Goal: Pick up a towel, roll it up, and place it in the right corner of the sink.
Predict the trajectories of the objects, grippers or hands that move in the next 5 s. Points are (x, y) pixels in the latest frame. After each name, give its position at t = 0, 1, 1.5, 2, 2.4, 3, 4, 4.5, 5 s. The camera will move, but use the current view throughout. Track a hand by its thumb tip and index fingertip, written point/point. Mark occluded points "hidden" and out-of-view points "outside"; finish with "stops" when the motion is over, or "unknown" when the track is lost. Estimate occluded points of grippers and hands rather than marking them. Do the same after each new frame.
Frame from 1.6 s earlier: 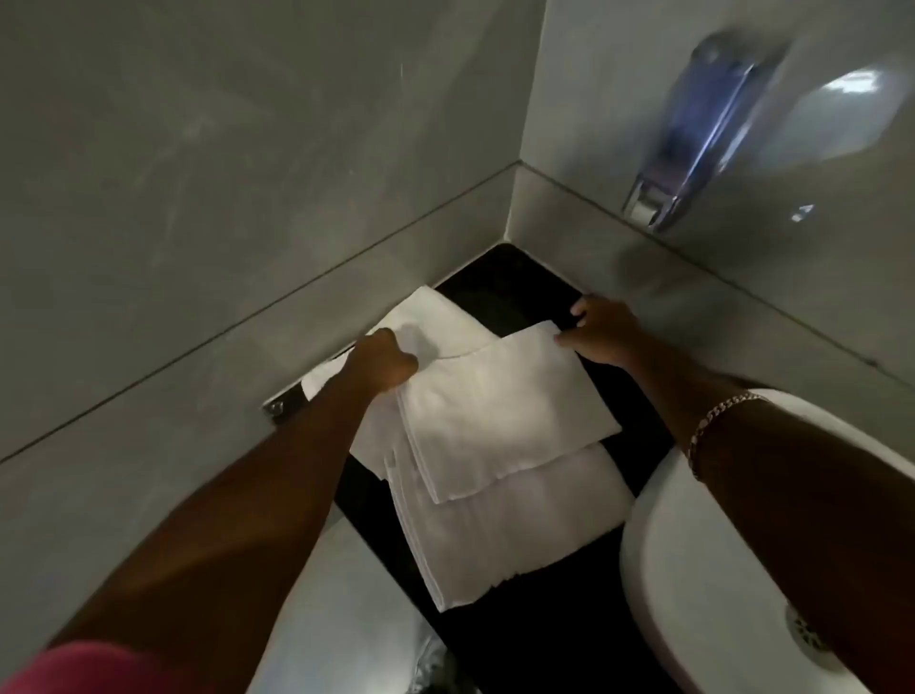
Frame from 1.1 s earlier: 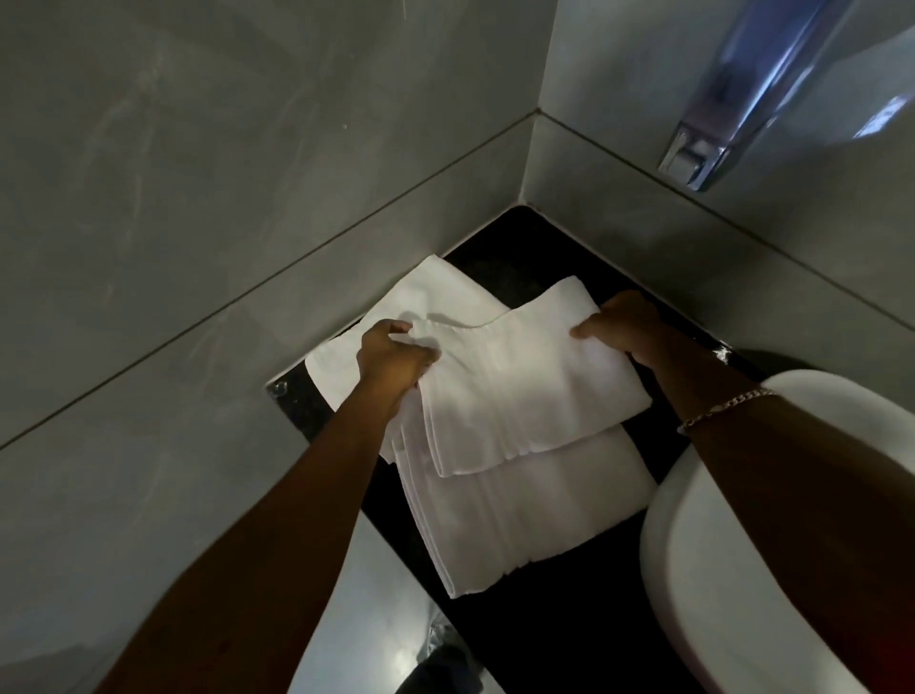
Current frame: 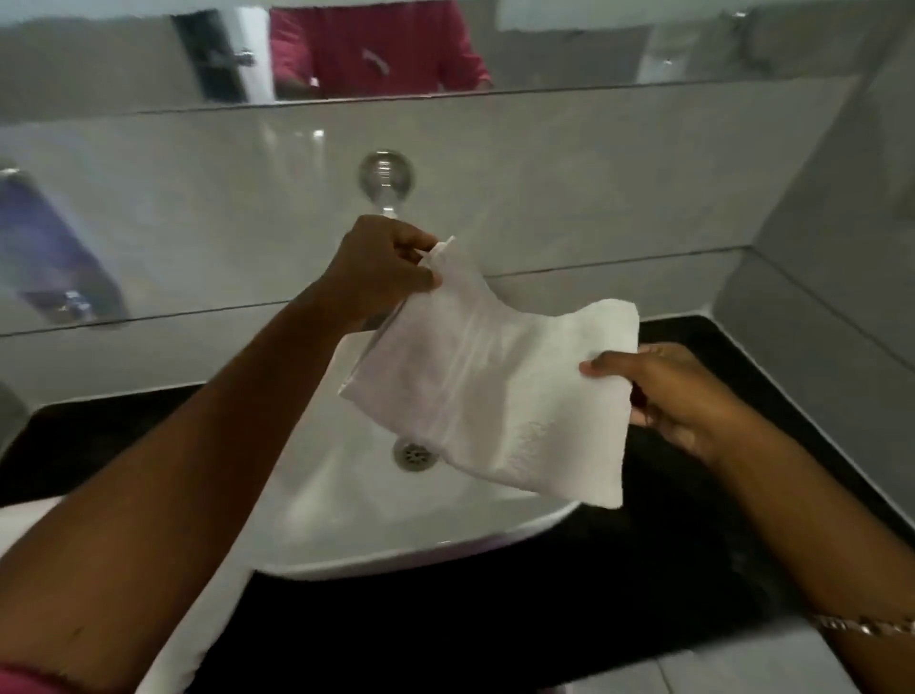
white hand towel: (500, 393) (671, 495) (672, 479) (679, 471) (684, 459) (688, 441) (691, 425) (683, 421) (682, 408)
left hand: (436, 289)/(442, 258) (685, 644)/(692, 605) (668, 553)/(678, 533) (652, 554)/(664, 537) (665, 511)/(671, 497) (669, 492)/(671, 472) (676, 446)/(678, 431) (662, 453)/(665, 424) (668, 409)/(669, 393)
right hand: (583, 369)/(584, 365) (733, 602)/(716, 596) (728, 554)/(720, 539) (722, 526)/(721, 531) (714, 528)/(714, 514) (712, 508)/(711, 495) (701, 486)/(705, 444) (699, 440)/(690, 426) (699, 427)/(698, 404)

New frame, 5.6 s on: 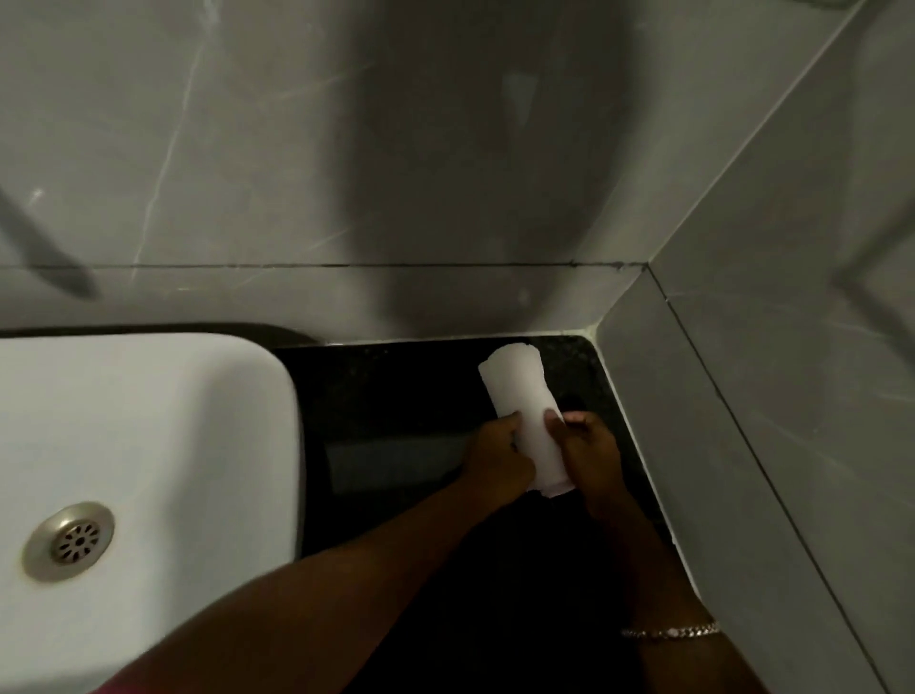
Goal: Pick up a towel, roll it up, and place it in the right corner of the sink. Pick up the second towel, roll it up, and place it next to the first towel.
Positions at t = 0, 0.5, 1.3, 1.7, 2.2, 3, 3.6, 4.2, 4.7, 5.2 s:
white hand towel: (529, 415) (530, 385) (528, 365) stops
white hand towel: hidden hidden outside outside outside hidden (240, 693) (481, 676) (480, 637) (489, 626)
left hand: (526, 444)/(525, 421) (505, 394)/(511, 382) outside outside outside unknown
right hand: (546, 413)/(554, 422) (548, 364)/(555, 376) outside outside outside outside (407, 686)/outside outside outside outside/(540, 691)

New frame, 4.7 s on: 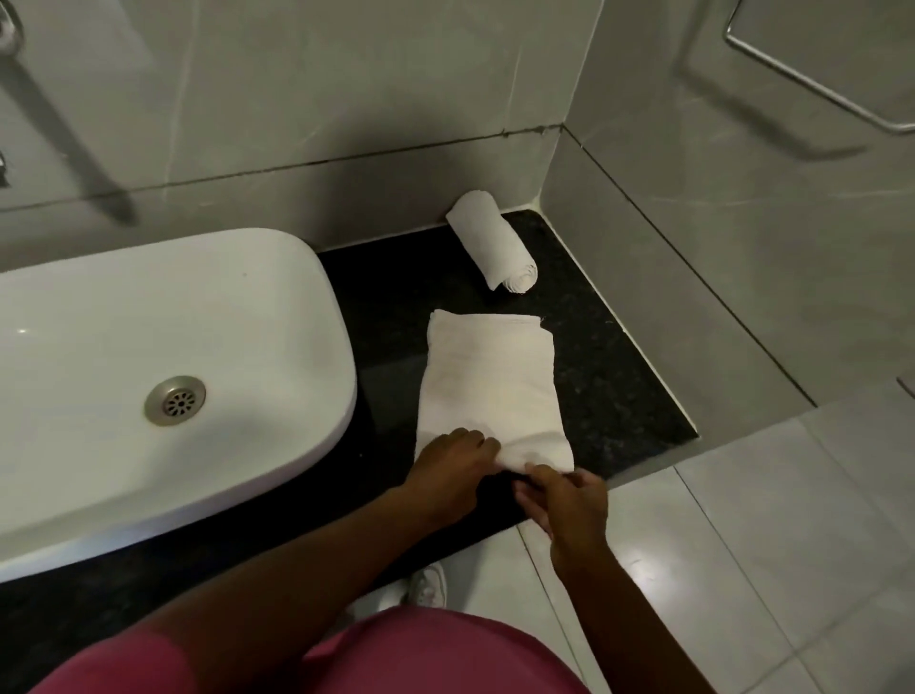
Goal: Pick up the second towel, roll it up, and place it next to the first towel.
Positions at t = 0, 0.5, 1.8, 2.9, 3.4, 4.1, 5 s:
white hand towel: (490, 391) (496, 382) (511, 362) (509, 358) (515, 355) (487, 353) (458, 272)
left hand: (482, 469)/(492, 449) (478, 434)/(493, 400) (478, 397)/(483, 385) (505, 420)/(510, 349) (509, 365)/(510, 342) (474, 335)/(467, 330) (446, 256)/(440, 244)
right hand: (528, 470)/(544, 465) (531, 433)/(538, 409) (521, 398)/(524, 378) (522, 390)/(521, 351) (508, 394)/(521, 339) (482, 328)/(499, 323) (472, 247)/(464, 238)

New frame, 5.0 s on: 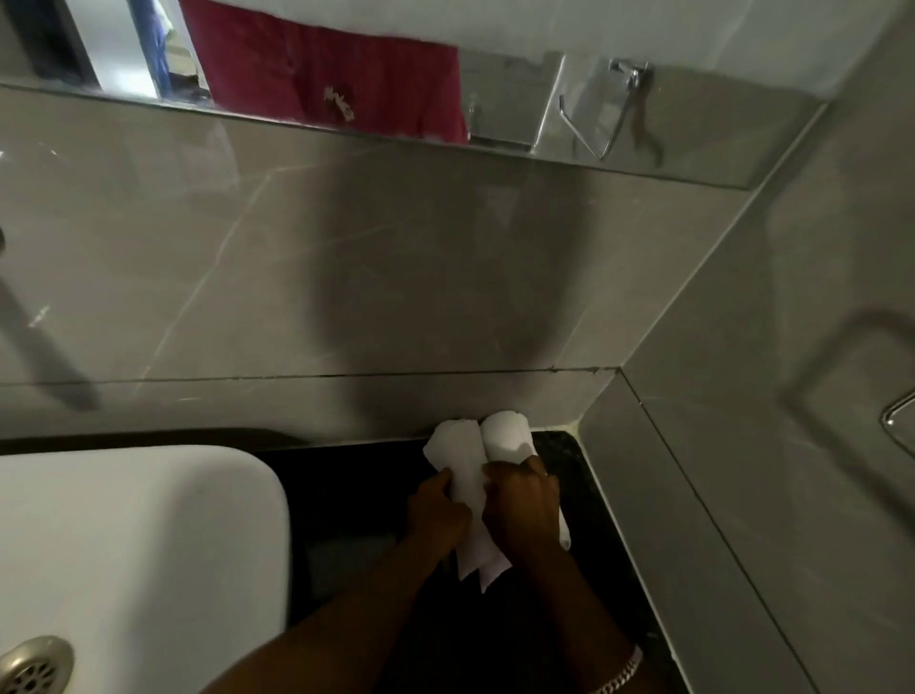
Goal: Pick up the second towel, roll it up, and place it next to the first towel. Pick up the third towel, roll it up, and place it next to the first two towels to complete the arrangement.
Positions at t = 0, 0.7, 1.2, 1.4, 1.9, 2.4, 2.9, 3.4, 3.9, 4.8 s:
white hand towel: (469, 498) (466, 477) stops
left hand: (457, 500)/(453, 473) (221, 554)/(250, 503) outside unknown
right hand: (491, 499)/(483, 481) (284, 516)/(290, 481) outside outside outside outside outside outside outside outside

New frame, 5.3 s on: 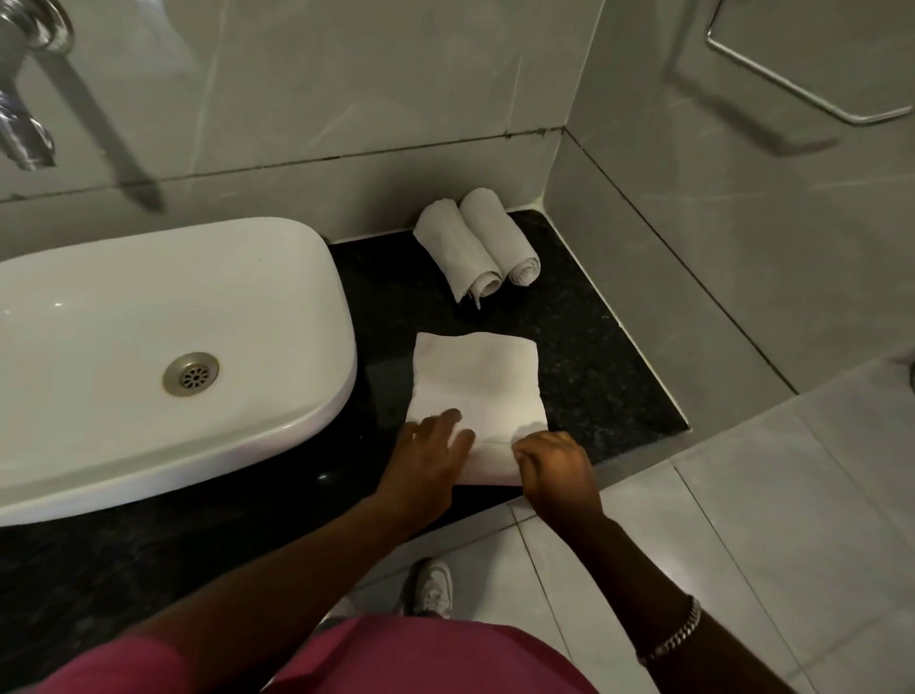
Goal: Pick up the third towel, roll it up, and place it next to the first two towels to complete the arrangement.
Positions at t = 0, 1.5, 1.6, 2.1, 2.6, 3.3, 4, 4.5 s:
white hand towel: (478, 403) (481, 368) (483, 361) (479, 353) (470, 340) (460, 340) (412, 227) (427, 224)
left hand: (448, 480)/(462, 443) (467, 421)/(480, 392) (471, 430)/(476, 394) (471, 391)/(480, 366) (450, 375)/(426, 349) (467, 346)/(438, 343) (427, 250)/(398, 241) (433, 251)/(405, 237)
right hand: (525, 457)/(516, 462) (502, 433)/(501, 411) (500, 418)/(504, 399) (493, 394)/(496, 375) (495, 358)/(492, 339) (484, 348)/(476, 359) (437, 283)/(438, 273) (462, 271)/(475, 243)

